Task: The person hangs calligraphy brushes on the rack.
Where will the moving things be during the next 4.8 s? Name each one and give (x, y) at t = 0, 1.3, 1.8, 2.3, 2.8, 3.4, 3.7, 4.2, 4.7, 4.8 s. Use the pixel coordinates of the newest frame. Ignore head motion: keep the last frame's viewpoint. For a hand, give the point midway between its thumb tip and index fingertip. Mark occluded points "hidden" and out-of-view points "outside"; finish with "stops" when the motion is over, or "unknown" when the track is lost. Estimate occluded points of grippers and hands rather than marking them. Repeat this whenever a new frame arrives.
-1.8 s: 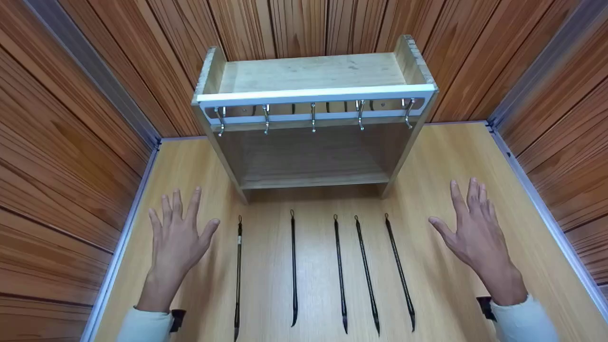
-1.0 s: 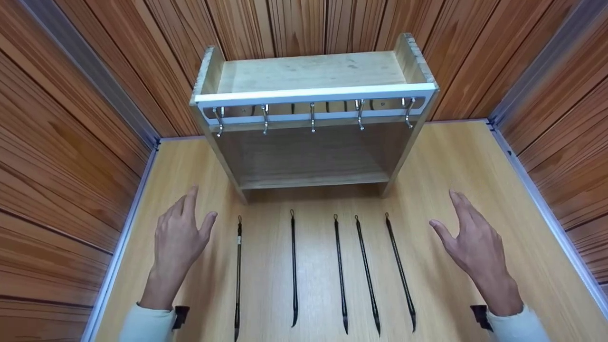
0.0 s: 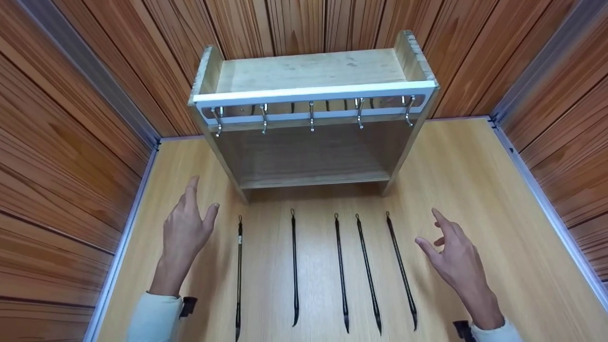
left hand: (211, 192) (218, 176) (219, 171) (220, 167) (220, 157) (222, 151) stops
right hand: (431, 226) (425, 249) (424, 254) (420, 258) (418, 261) (413, 262) (411, 263) (406, 265) stops

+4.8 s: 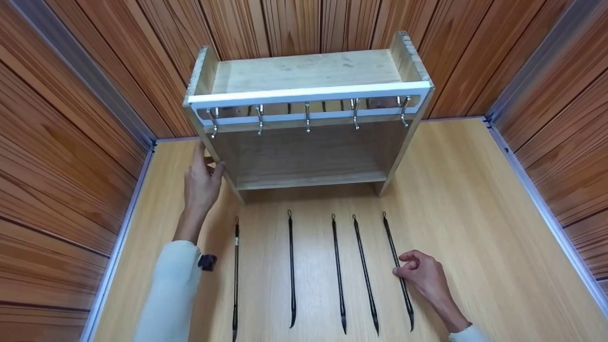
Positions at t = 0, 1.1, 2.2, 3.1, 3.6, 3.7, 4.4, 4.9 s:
dark calligraphy brush: (400, 271) (401, 257) (406, 220) (409, 193) (409, 186) (408, 185) (403, 182) (402, 182)
right hand: (402, 266) (406, 257) (410, 226) (413, 205) (411, 198) (410, 197) (409, 191) (407, 190)

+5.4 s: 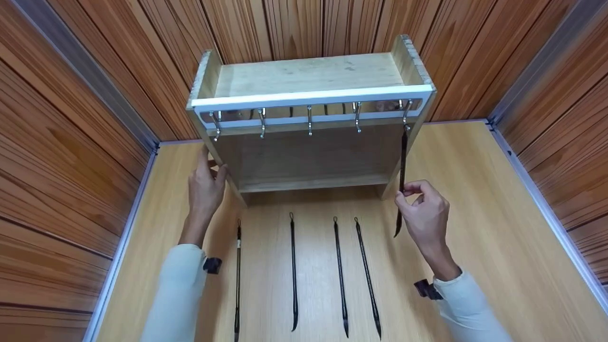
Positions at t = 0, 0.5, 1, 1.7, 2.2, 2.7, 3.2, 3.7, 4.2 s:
dark calligraphy brush: (402, 181) (400, 176) (399, 173) (390, 163) stops
right hand: (407, 191) (404, 187) (403, 186) (401, 187) (399, 194) (399, 203) (400, 216) (403, 229) (402, 239)

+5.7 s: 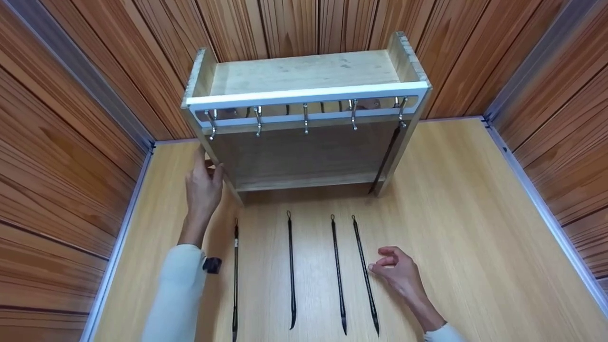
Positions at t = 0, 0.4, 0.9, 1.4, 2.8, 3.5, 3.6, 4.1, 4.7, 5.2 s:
dark calligraphy brush: (366, 275) (366, 275) (366, 275) (366, 273) (368, 261) (370, 237) (369, 235) (364, 223) (364, 212) (360, 203)
right hand: (379, 259) (373, 261) (370, 262) (366, 264) (371, 257) (373, 235) (371, 234) (368, 226) (368, 217) (365, 208)

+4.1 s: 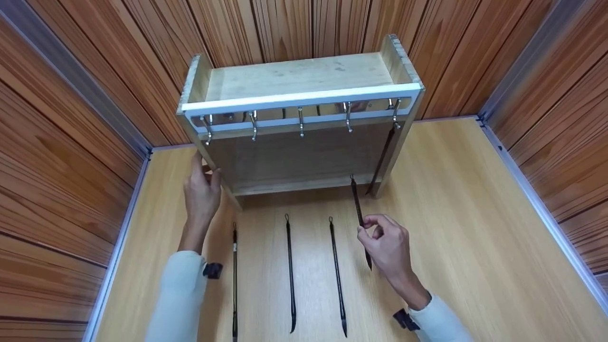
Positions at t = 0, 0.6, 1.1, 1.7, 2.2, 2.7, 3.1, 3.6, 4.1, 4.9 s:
dark calligraphy brush: (362, 224) (361, 214) (358, 204) (357, 191) (355, 188) (353, 188) (351, 186) (350, 181) (350, 176) (344, 163)
right hand: (366, 227) (365, 218) (362, 210) (361, 196) (359, 194) (356, 193) (355, 191) (353, 188) stops

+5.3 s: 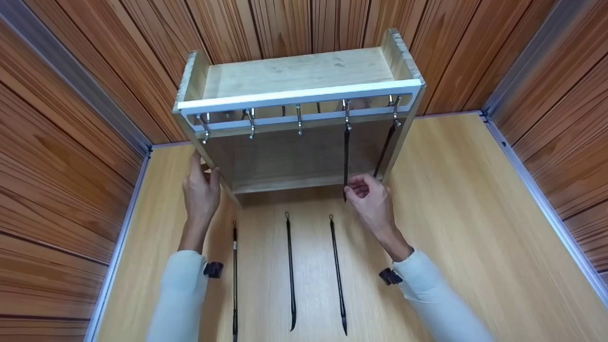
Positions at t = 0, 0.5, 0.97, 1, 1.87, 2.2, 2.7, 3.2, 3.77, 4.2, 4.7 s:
left hand: (214, 157) (213, 157) (212, 158) (212, 158) (211, 178) (209, 189) (202, 206) (193, 224) (190, 241) (200, 254) (210, 264)
right hand: (352, 188) (359, 190) (375, 183) (377, 182) (409, 164) (417, 157) (416, 148) (408, 143) (404, 141) stops

